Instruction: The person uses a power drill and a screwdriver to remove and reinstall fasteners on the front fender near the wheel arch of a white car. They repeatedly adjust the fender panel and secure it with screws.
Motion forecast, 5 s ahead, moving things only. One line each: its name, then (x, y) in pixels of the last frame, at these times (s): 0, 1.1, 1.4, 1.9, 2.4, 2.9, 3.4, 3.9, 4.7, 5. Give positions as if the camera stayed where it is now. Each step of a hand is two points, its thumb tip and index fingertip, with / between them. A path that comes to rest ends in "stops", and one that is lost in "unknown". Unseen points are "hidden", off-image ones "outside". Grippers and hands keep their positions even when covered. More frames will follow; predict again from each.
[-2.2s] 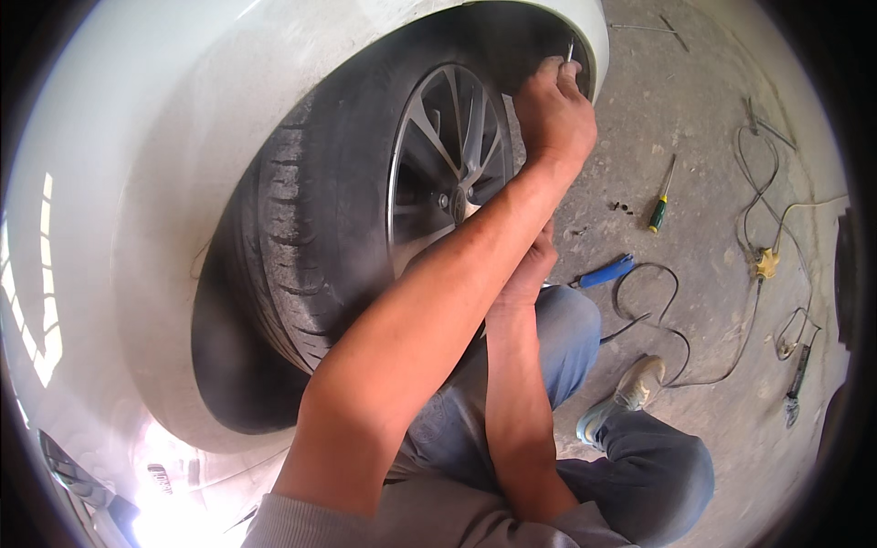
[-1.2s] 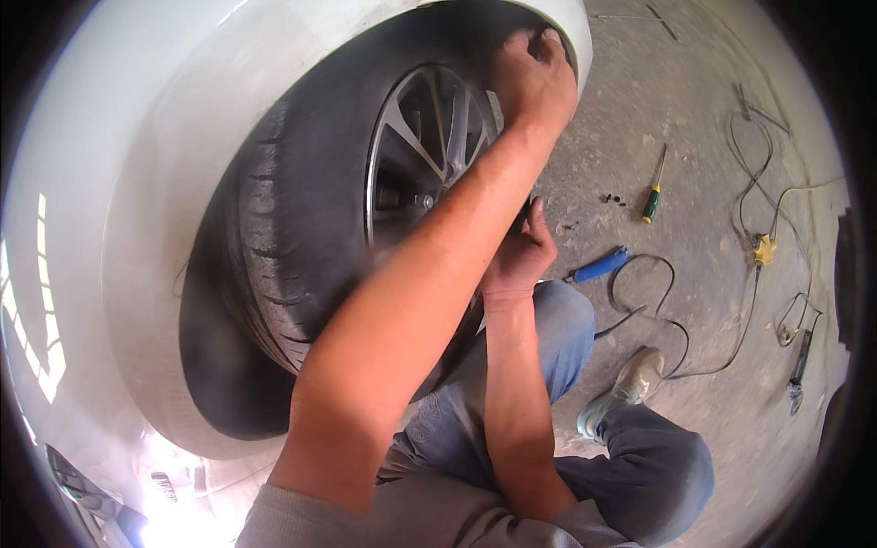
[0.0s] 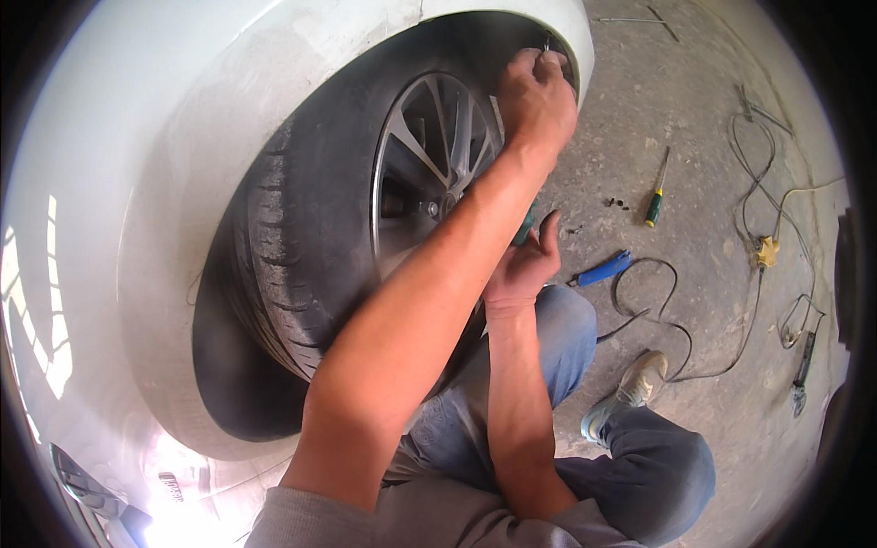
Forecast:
long screwdriver with dark green handle: (528, 219) (528, 196) (534, 189) (539, 194) (540, 191) (531, 201) (534, 187) (543, 188) (647, 241) (634, 223)
left hand: (546, 55)/(556, 62) (555, 63)/(568, 73) (556, 58)/(562, 62) (553, 51)/(534, 51) (545, 53)/(547, 63) (540, 55)/(540, 64) (543, 46)/(543, 54) (550, 72)/(547, 76) (542, 285)/(510, 277) (556, 299)/(514, 295)
right hand: (554, 213)/(520, 189) (541, 191)/(509, 184) (529, 215)/(497, 209) (526, 220)/(498, 227) (525, 220)/(494, 212) (523, 218)/(508, 198) (505, 217)/(500, 203) (497, 222)/(508, 214) (666, 261)/(664, 250) (643, 248)/(637, 234)

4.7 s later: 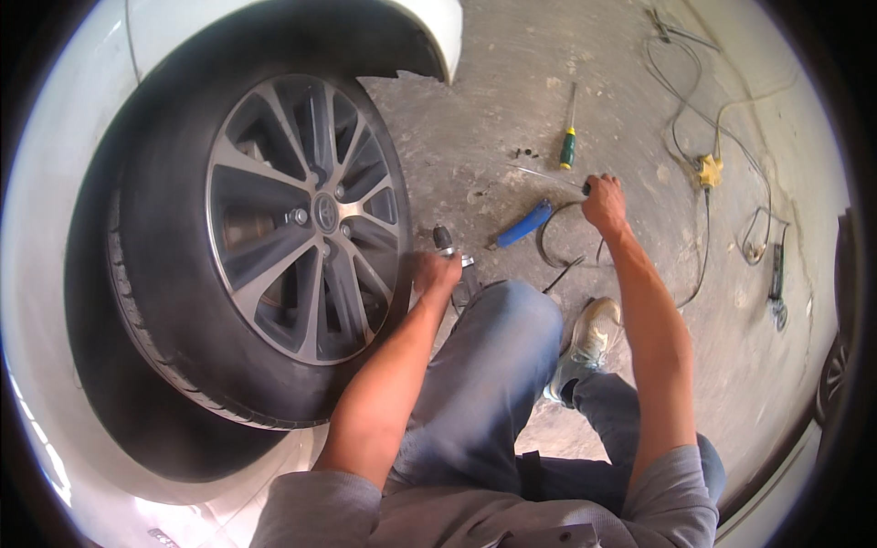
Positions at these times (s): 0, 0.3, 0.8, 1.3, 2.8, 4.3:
long screwdriver with dark green handle: (565, 184) (536, 167) (476, 249) stops
black and gray corded power drill: (459, 271) (459, 271) (459, 271) (442, 310) (365, 322) (449, 133)
left hand: (462, 254)/(429, 254) (480, 265)/(438, 270) (467, 375)/(466, 359) (502, 322)/(490, 321) (443, 266)/(440, 236) (476, 182)/(487, 171)
right hand: (592, 200)/(588, 189) (562, 192)/(551, 179) (485, 248)/(457, 248) (490, 263)/(461, 267) (378, 86)/(316, 126) outside

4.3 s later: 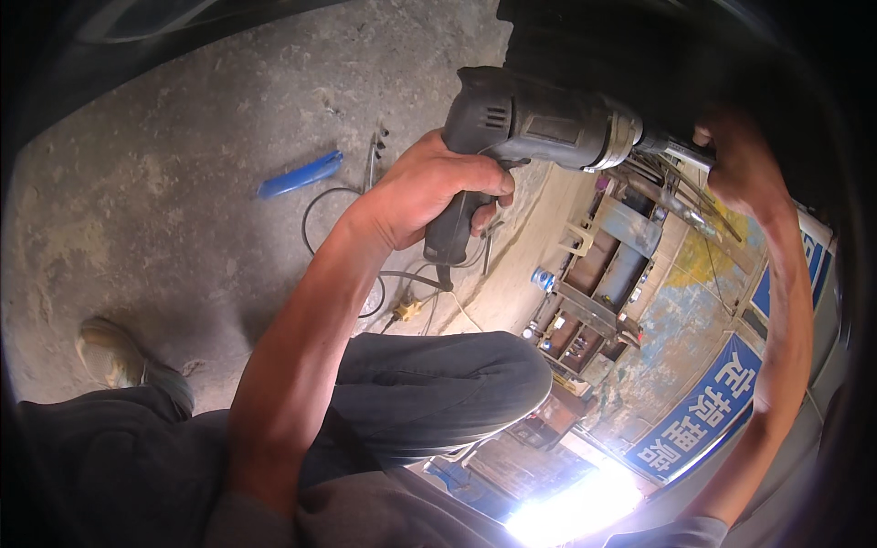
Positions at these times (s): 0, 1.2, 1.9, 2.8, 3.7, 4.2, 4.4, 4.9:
black and gray corded power drill: (532, 126) (556, 119) (559, 110) (581, 117) stops
left hand: (508, 179)/(511, 184) (530, 178)/(533, 175) (533, 168)/(531, 168) (557, 171)/(538, 179) (591, 171)/(562, 171) (591, 170)/(564, 168) (595, 170)/(567, 167) (586, 165)/(566, 164)
right hand: (729, 171)/(709, 136) (730, 170)/(712, 137) (725, 155)/(703, 118) (720, 171)/(703, 137) stops

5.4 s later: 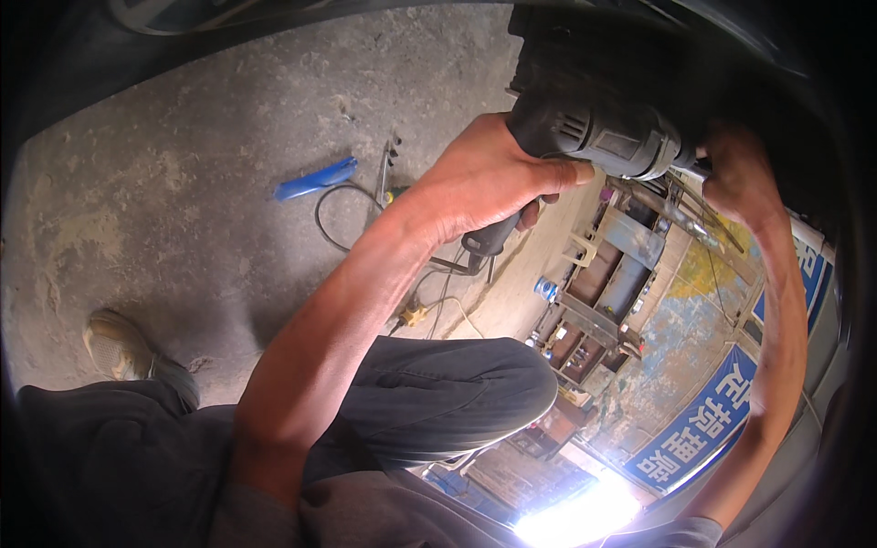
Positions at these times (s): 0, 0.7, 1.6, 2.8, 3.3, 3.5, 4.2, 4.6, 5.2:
black and gray corded power drill: (584, 132) (585, 134) (491, 100) (245, 110) (250, 112) (254, 119) (259, 124) stops
left hand: (596, 182)/(572, 176) (590, 181)/(578, 180) (487, 146)/(476, 146) (242, 144)/(251, 139) (254, 139)/(258, 142) (241, 144)/(199, 146) (689, 164)/(691, 125) (694, 161)/(695, 100) (672, 107)/(661, 84)
right hand: (726, 182)/(705, 149) (725, 183)/(707, 147) (723, 182)/(702, 147) (702, 164)/(689, 142) (702, 162)/(693, 144) (696, 158)/(690, 141) (672, 143)/(669, 136) (664, 206)/(662, 194) (665, 241)/(674, 239)

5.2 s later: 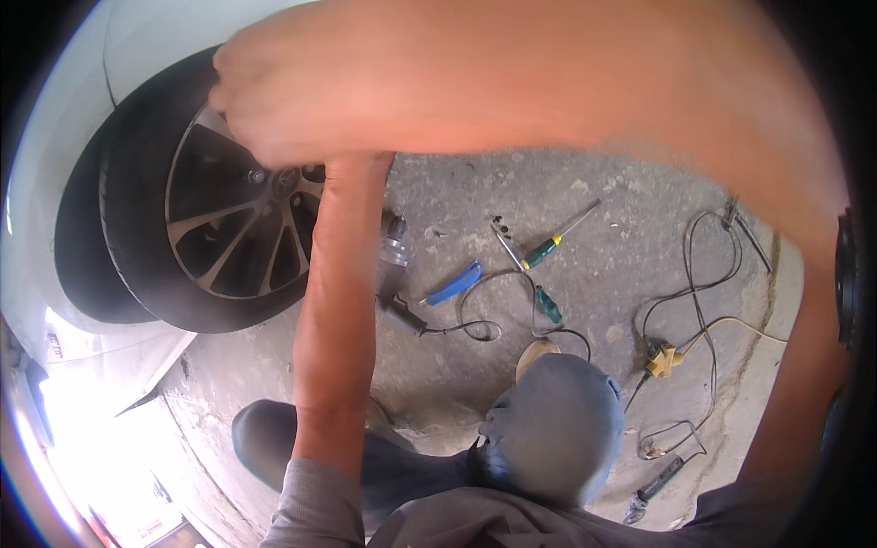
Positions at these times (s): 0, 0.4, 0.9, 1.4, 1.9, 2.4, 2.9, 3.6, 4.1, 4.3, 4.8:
long screwdriver with dark green handle: (530, 278) (530, 278) (523, 273) (457, 225) (373, 185) (323, 155) (313, 139) (309, 126) (315, 126) (316, 127) (303, 122)
left hand: (356, 47)/(359, 43) (377, 26)/(357, 29) (393, 37)/(374, 35) (389, 34)/(379, 39) (393, 31)/(380, 36) (386, 3)/outside (392, 3)/(385, 4) outside/(388, 2) outside outside outside/(388, 1)
right hand: (366, 168)/(330, 181) (551, 298)/(557, 272) (540, 296)/(543, 280) (466, 265)/(477, 243) (358, 226)/(377, 208) (299, 196)/(323, 178) (288, 180)/(313, 162) (286, 163)/(311, 145) (290, 166)/(316, 146) (292, 165)/(319, 144) (291, 158)/(303, 126)

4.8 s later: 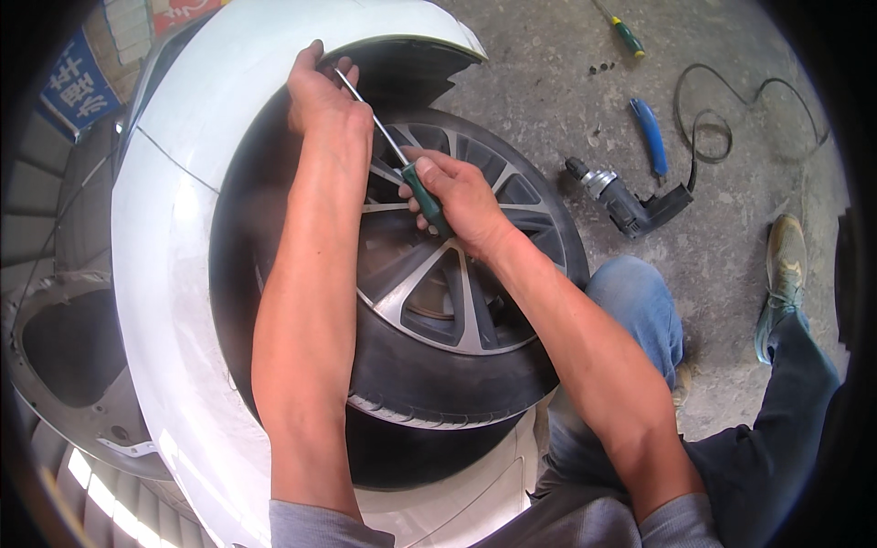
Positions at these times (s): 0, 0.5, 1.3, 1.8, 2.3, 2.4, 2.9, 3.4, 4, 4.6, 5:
long screwdriver with dark green handle: (396, 152) (399, 149) (400, 147) (405, 146) (406, 147) (405, 146) (407, 145) (406, 143) (409, 139) stops
right hand: (415, 168)/(402, 158) (424, 168)/(417, 167) (456, 174)/(433, 184) (470, 167)/(444, 177) (471, 171)/(450, 174) (470, 170)/(451, 169) (462, 173)/(447, 176) (463, 169)/(443, 180) (465, 168)/(447, 174) (478, 154)/(455, 165) (479, 153)/(455, 167)

